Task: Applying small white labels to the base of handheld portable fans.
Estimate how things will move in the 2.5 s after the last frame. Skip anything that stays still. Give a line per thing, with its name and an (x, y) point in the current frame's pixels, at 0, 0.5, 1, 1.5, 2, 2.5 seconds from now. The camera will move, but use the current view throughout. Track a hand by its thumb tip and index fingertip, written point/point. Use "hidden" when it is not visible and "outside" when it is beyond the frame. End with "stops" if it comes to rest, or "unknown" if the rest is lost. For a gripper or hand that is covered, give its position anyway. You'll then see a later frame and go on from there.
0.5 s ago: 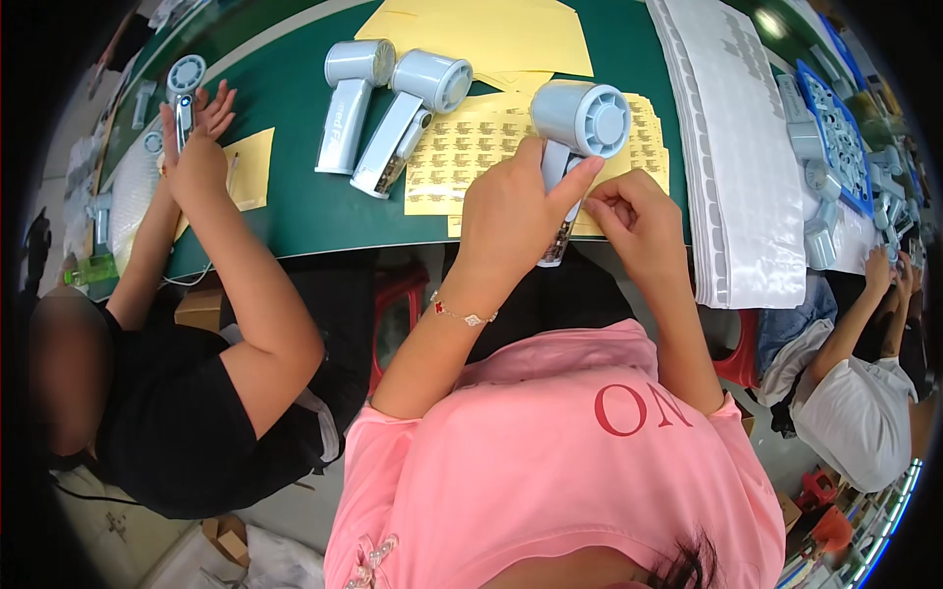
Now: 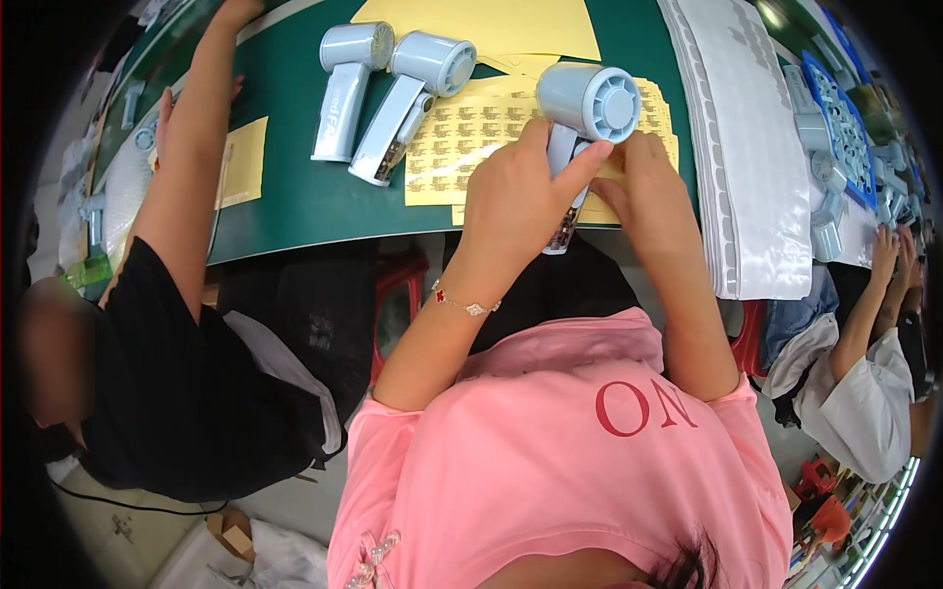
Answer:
light blue handheld fan: (575, 146) (583, 145) (551, 134) (531, 144) (563, 162) (570, 165)
small white label: hidden hidden (655, 238) (643, 275) (571, 266) (573, 269)
left hand: (610, 151)/(551, 149) (610, 155)/(555, 149) (548, 103)/(592, 125) (522, 138)/(557, 136) (530, 108)/(576, 133) (529, 107)/(585, 138)
right hand: (601, 173)/(619, 164) (607, 201)/(618, 196) (654, 236)/(667, 230) (645, 276)/(654, 252) (580, 266)/(580, 251) (582, 268)/(583, 253)

